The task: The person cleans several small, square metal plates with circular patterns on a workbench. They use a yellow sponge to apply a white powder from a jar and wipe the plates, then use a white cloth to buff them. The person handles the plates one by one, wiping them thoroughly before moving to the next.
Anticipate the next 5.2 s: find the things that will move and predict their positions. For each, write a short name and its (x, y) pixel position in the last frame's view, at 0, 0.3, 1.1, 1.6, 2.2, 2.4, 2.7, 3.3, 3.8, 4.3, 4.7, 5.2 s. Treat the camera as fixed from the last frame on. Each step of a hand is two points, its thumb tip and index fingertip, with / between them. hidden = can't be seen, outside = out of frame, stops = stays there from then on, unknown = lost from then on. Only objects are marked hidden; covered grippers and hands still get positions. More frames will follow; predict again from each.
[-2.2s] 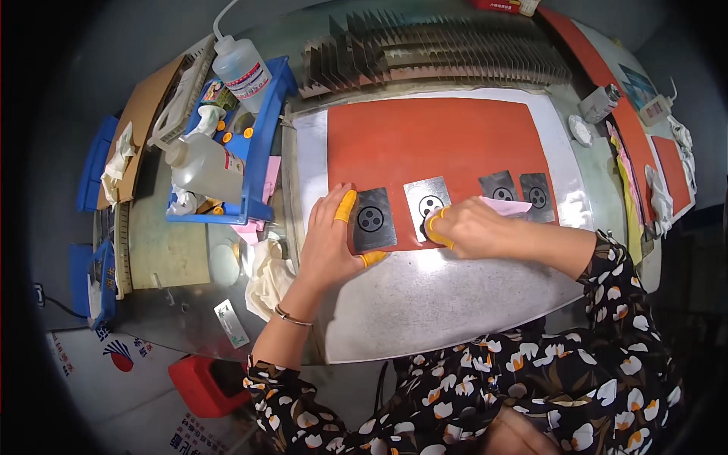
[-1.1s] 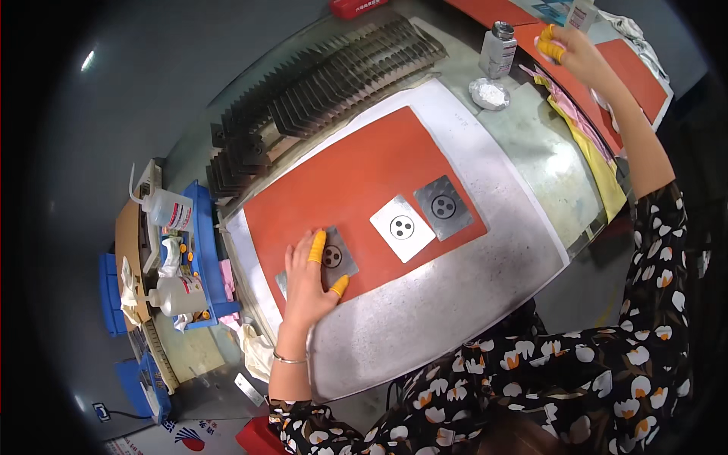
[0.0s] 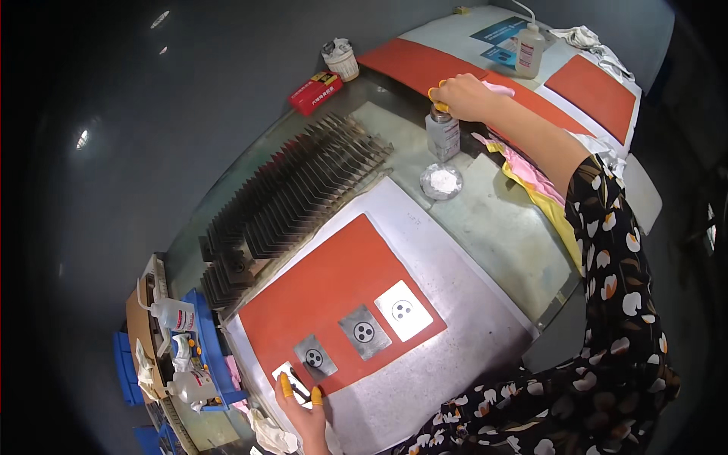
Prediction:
pink wiping cloth: (496, 89) (506, 142) (516, 155) (369, 364) (338, 358) (336, 357) (334, 360) (337, 341) (319, 351) (327, 330) (318, 329) (303, 332)
square metal plate with circular pattern: (291, 382) (289, 383) (289, 382) (283, 387) (273, 390) stops
left hand: (316, 392)/(284, 377) (306, 403)/(276, 391) (307, 402)/(282, 390) (309, 393)/(277, 373) (290, 391)/(274, 376) (287, 393)/(275, 376) (288, 394)/(278, 379) (288, 392)/(277, 378) (289, 394)/(281, 383) stops
right hand: (448, 105)/(443, 99) (462, 155)/(459, 146) (463, 161)/(461, 156) (323, 356)/(330, 356) (320, 388)/(318, 386) (320, 387)/(316, 385) (319, 386)/(314, 385) (320, 374)/(318, 372) (309, 380)/(305, 379) (321, 363)/(318, 361) (309, 363)/(305, 361) (297, 360)/(292, 359)

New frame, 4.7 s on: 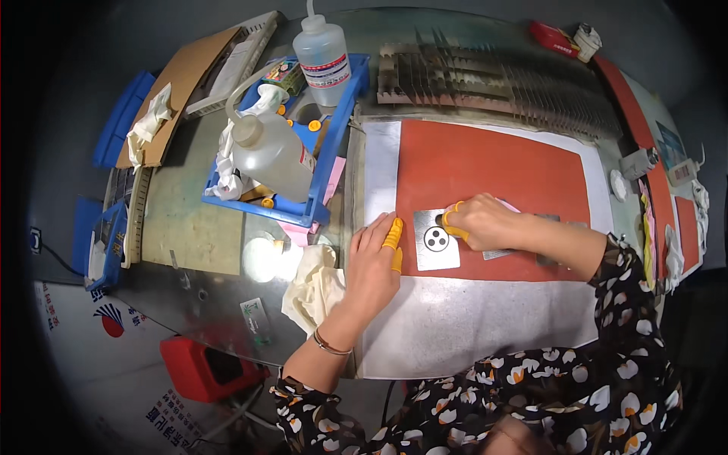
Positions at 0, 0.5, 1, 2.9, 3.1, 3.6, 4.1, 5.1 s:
pink wiping cloth: (507, 206) (481, 197) (489, 190) (512, 189) (526, 189) (525, 204) (527, 203) (508, 188)
right hand: (451, 231)/(448, 226) (435, 219)/(430, 215) (443, 212)/(437, 208) (459, 214)/(457, 210) (456, 203)/(457, 194) (464, 217)/(461, 214) (469, 216)/(464, 212) (457, 209)/(453, 206)

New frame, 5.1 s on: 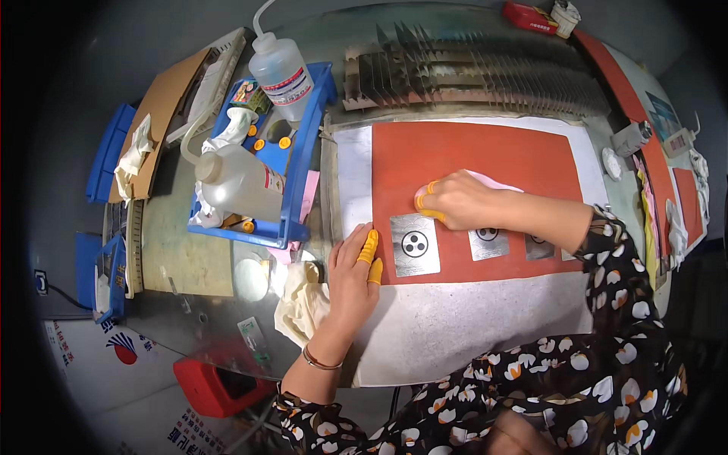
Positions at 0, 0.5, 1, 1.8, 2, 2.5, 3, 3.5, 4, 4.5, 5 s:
pink wiping cloth: (489, 182) (490, 186) (628, 177) (663, 145) (664, 148) (634, 194) (626, 185) (579, 195) (522, 207) (505, 202) (485, 204)
left hand: (375, 263)/(374, 239) (374, 262)/(373, 238) (370, 255)/(371, 229) (370, 264)/(368, 234) (333, 260)/(334, 237) (329, 270)/(332, 234) (339, 267)/(339, 243) (357, 264)/(362, 236) (379, 269)/(372, 239) (380, 269)/(372, 238) (375, 269)/(373, 256)
right hand: (437, 210)/(433, 208) (425, 214)/(422, 209) (609, 173)/(610, 169) (636, 125)/(637, 120) (639, 128)/(639, 121) (609, 166)/(608, 159) (603, 167)/(600, 157) (570, 199)/(567, 191) (438, 215)/(440, 202) (438, 223)/(433, 221) (422, 239)/(416, 233)

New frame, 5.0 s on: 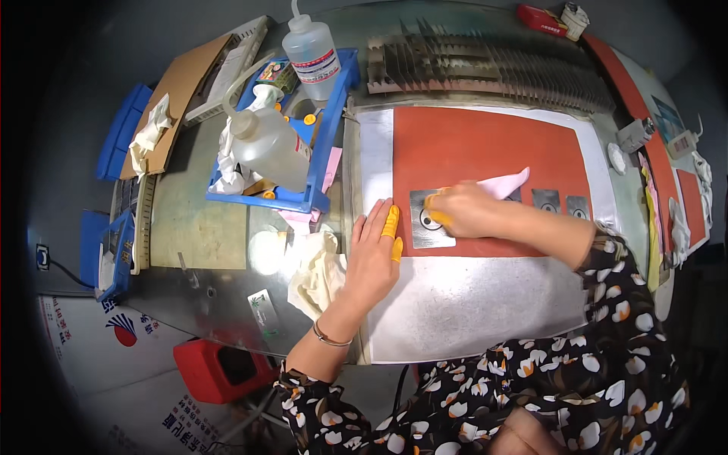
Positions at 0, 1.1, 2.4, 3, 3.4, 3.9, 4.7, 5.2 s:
pink wiping cloth: (500, 185) (537, 211) (491, 228) (629, 266) (588, 240) (553, 196) (572, 249) (640, 247)
square metal plate with circular pattern: (513, 195) (513, 195) (513, 195) (513, 195) (505, 219) stops
right hand: (440, 216)/(435, 211) (474, 233)/(470, 227) (425, 253)/(423, 248) (570, 271)/(567, 265) (577, 251)/(578, 247) (472, 207)/(472, 202) (514, 265)/(516, 261) (590, 235)/(591, 237)

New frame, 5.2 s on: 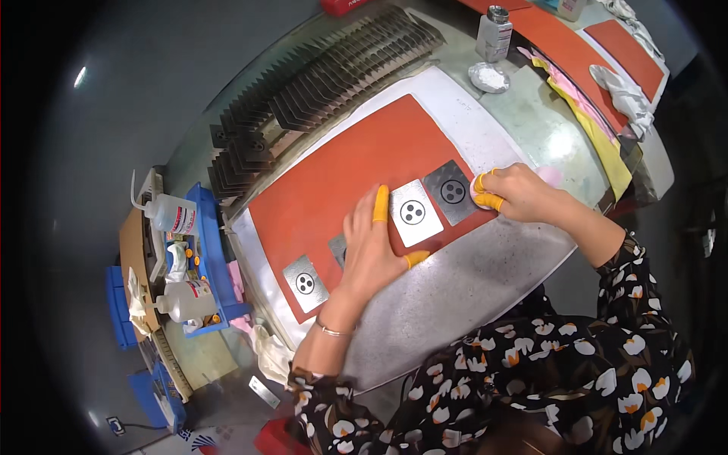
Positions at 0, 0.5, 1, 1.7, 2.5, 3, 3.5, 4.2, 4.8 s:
pink wiping cloth: (547, 176) (522, 139) (574, 142) (596, 123) (574, 150) stops
white cloth wrapped over a round pad: hidden hidden hidden hidden hidden (438, 320) (386, 332) (388, 358) (358, 263)
square metal plate with circular pattern: (412, 213) (403, 226) (398, 219) stops
left hand: (419, 252)/(384, 187) (400, 272)/(361, 219) (431, 283)/(414, 248) (437, 259)/(434, 243) (452, 287)/(431, 269) (448, 324)/(386, 276) (370, 325)/(356, 307) (368, 372)/(308, 355) (286, 370)/(272, 331)
right hand: (479, 198)/(486, 195) (515, 148)/(518, 139) (507, 162)/(507, 156) (516, 146)/(517, 137) unknown

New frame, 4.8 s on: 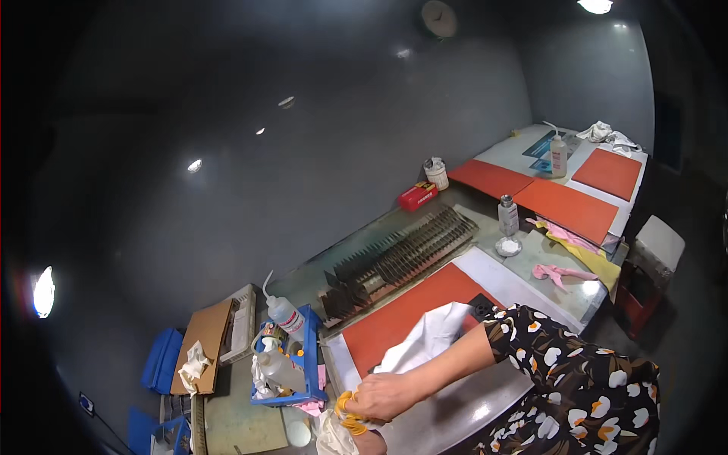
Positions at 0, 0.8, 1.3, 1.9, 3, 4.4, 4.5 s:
white cloth wrapped over a round pad: (421, 345) (341, 335) (318, 338) (326, 337) (613, 317) (461, 356) (455, 357)
translucent squeeze bottle with beige cap: (281, 371) (286, 364) (286, 367) (268, 364) (282, 361) stops
left hand: (353, 415)/(346, 396) (306, 361)/(273, 369) (302, 372)/(281, 372) (285, 364)/(263, 369) (585, 262)/(586, 259) (422, 420)/(404, 398) (419, 422)/(401, 400)
right hand: (369, 418)/(354, 408) (298, 319)/(287, 312) (276, 312)/(269, 317) (277, 323)/(267, 322) (604, 297)/(607, 287) (417, 348)/(416, 334) (415, 349)/(414, 335)

